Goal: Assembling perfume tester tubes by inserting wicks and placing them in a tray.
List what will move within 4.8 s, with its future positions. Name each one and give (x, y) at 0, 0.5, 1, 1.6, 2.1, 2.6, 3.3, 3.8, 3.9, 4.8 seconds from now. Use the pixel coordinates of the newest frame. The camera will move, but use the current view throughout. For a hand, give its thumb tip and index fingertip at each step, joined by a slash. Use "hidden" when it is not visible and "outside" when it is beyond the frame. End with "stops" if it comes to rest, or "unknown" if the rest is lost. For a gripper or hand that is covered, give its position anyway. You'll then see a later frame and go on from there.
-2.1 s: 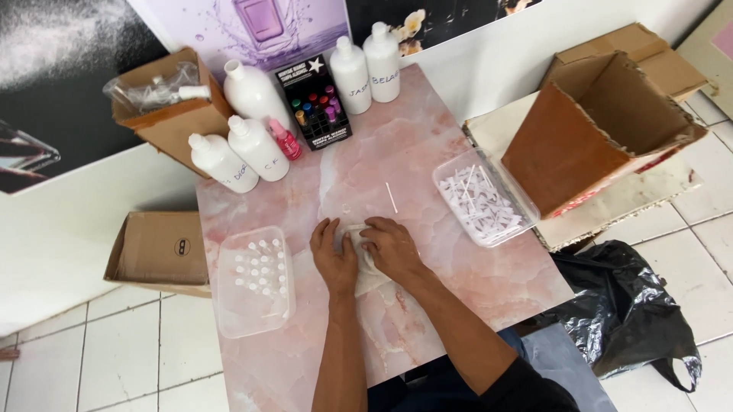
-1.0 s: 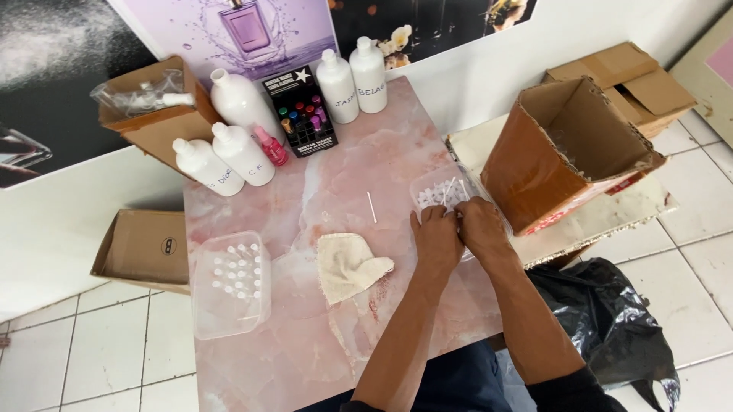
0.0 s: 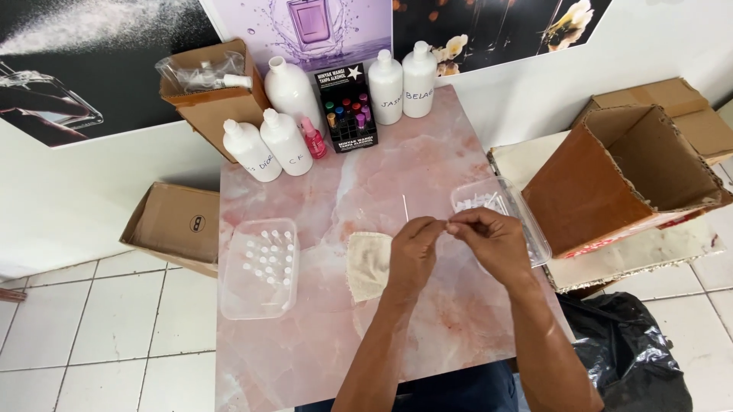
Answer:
white wick cap: (447, 225) (369, 211) (375, 193) (368, 197) (364, 198) (368, 193) (367, 194) (364, 196) (362, 197) (360, 211)
left hand: (436, 226)/(449, 224) (365, 220)/(371, 217) (337, 211)/(342, 205) (369, 219)/(358, 208) (364, 216)/(362, 205) (364, 214)/(355, 200) (360, 209)/(357, 196) (364, 210)/(355, 199) (364, 212)/(355, 200) (365, 223)/(361, 209)
right hand: (450, 228)/(451, 220) (362, 216)/(368, 200) (371, 199)/(373, 186) (366, 201)/(370, 191) (366, 198)/(364, 191) (370, 192)/(370, 186) (370, 194)/(370, 189) (367, 197)/(367, 192) (365, 197)/(362, 192) (367, 206)/(358, 206)

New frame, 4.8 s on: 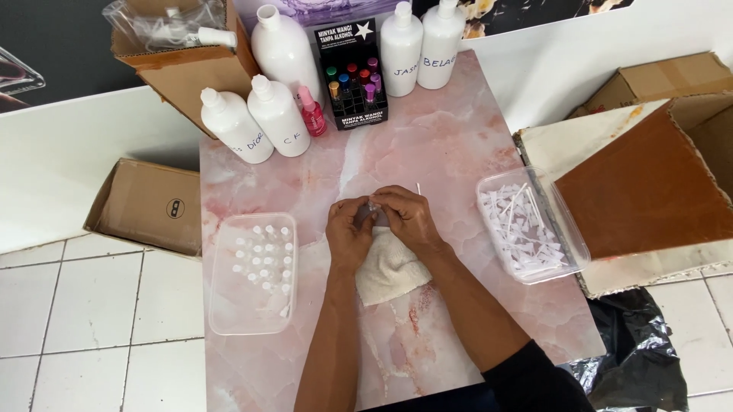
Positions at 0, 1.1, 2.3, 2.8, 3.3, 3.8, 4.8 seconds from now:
clear glass tester tube: (371, 213) (368, 212) (365, 210) (237, 290) hidden hidden (212, 303)
white wick cap: (372, 206) hidden (365, 203) (234, 282) hidden hidden (210, 301)
left hand: (373, 215)/(369, 200) (374, 215)/(368, 204) (373, 211)/(366, 190) (215, 298)/(205, 270) (174, 325)/(195, 308) (180, 303)/(213, 291) (200, 295)/(236, 294)
right hand: (380, 200)/(369, 201) (376, 205)/(367, 206) (363, 208)/(359, 208) (241, 280)/(231, 278) (241, 288)/(226, 288) (247, 290)/(242, 288) (287, 289)/(289, 290)

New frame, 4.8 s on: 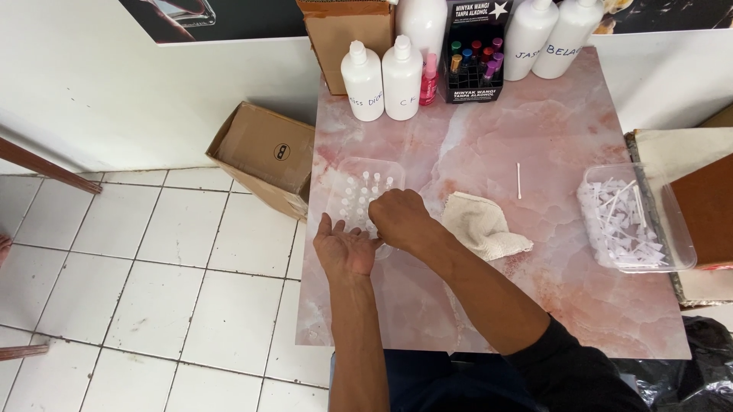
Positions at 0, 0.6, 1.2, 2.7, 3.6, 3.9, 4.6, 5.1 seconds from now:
clear glass tester tube: hidden hidden hidden hidden hidden hidden outside (693, 147)
left hand: (325, 212)/(339, 226) (327, 213)/(338, 227) (426, 223)/(426, 201) outside outside outside outside (677, 157)/(688, 128)
right hand: (386, 230)/(390, 229) (379, 232)/(381, 229) (442, 207)/(437, 201) outside outside outside outside (703, 139)/(704, 129)

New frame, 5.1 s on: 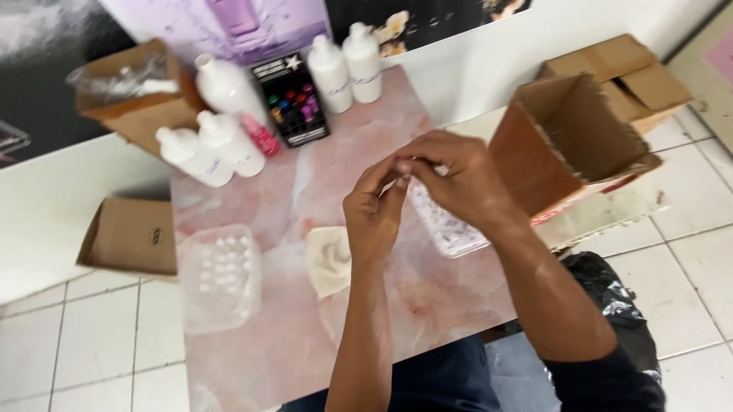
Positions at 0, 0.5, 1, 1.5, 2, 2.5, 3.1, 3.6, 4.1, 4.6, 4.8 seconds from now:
cream wiping cloth: (330, 260) (330, 260) (330, 260) (335, 258) (332, 238) (328, 230) (325, 231) (324, 228) (323, 215) (322, 222) (328, 211)
clear glass tester tube: (402, 169) (300, 232) (295, 217) (294, 213) (289, 203) (305, 207) (311, 203) (308, 202) (297, 200) (295, 200) (289, 199)
left hand: (404, 176)/(399, 152) (317, 230)/(305, 216) (306, 219)/(298, 210) (305, 214)/(297, 205) (298, 208)/(287, 197) (312, 210)/(304, 199) (315, 211)/(310, 199) (314, 206)/(305, 198) (301, 206)/(295, 196) (296, 206)/(291, 198) (295, 204)/(287, 194)
right hand: (399, 164)/(392, 158) (304, 220)/(298, 223) (302, 212)/(293, 214) (322, 222)/(322, 222) (331, 192)/(328, 196) (327, 190)/(316, 194) (324, 194)/(313, 195) (317, 194)/(311, 194) (332, 185)/(327, 190) (318, 188)/(319, 187) (337, 177)/(337, 180)

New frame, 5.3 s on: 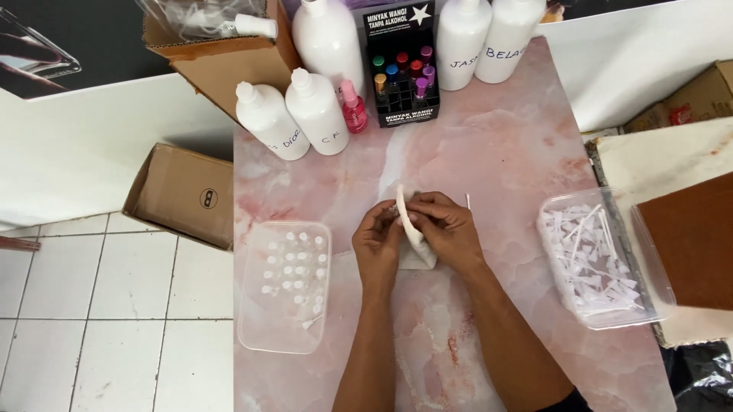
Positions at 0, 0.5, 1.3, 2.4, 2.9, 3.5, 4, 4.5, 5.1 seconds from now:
cream wiping cloth: (412, 232) (415, 231) (413, 229) (415, 227) (412, 237) (420, 260) (416, 269) (419, 273) (432, 280)
left hand: (403, 218)/(394, 201) (398, 216)/(391, 206) (406, 220)/(406, 206) (400, 217)/(405, 211) (397, 219)/(402, 222) (402, 247)/(400, 240) (398, 250)/(407, 240) (394, 244)/(401, 243) (397, 234)/(401, 267)
right hand: (407, 214)/(403, 204) (414, 215)/(413, 209) (406, 215)/(409, 204) (419, 218)/(403, 210) (411, 232)/(403, 216) (416, 242)/(414, 237) (415, 254)/(407, 235) (414, 263)/(404, 234) (423, 264)/(413, 245)

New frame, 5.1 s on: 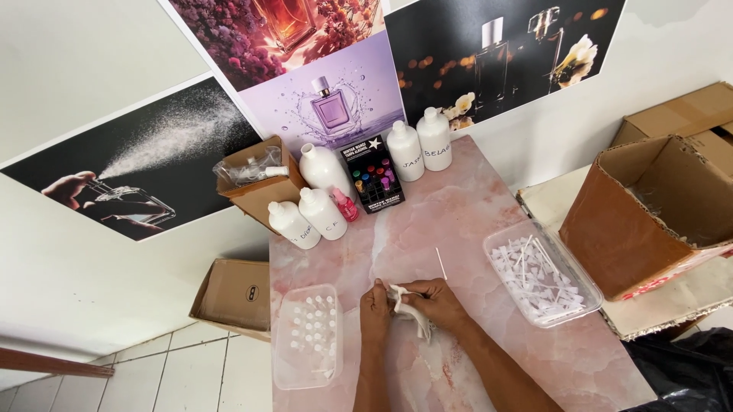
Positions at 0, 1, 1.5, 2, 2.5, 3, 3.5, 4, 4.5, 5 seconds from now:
left hand: (380, 281)/(387, 306) (392, 290)/(390, 284) (395, 299)/(392, 287) (393, 296)/(390, 287) (391, 295)/(393, 295) (393, 295)/(394, 291) (395, 301)/(390, 290) (399, 301)/(395, 292) (396, 299)/(394, 290) (396, 299)/(391, 287)
right hand: (401, 300)/(392, 287) (406, 296)/(396, 286) (400, 295)/(392, 294) (405, 296)/(402, 275) (398, 301)/(394, 298) (401, 306)/(399, 294) (405, 298)/(401, 293) (397, 292)/(400, 305) (409, 303)/(396, 291) (399, 303)/(395, 289)

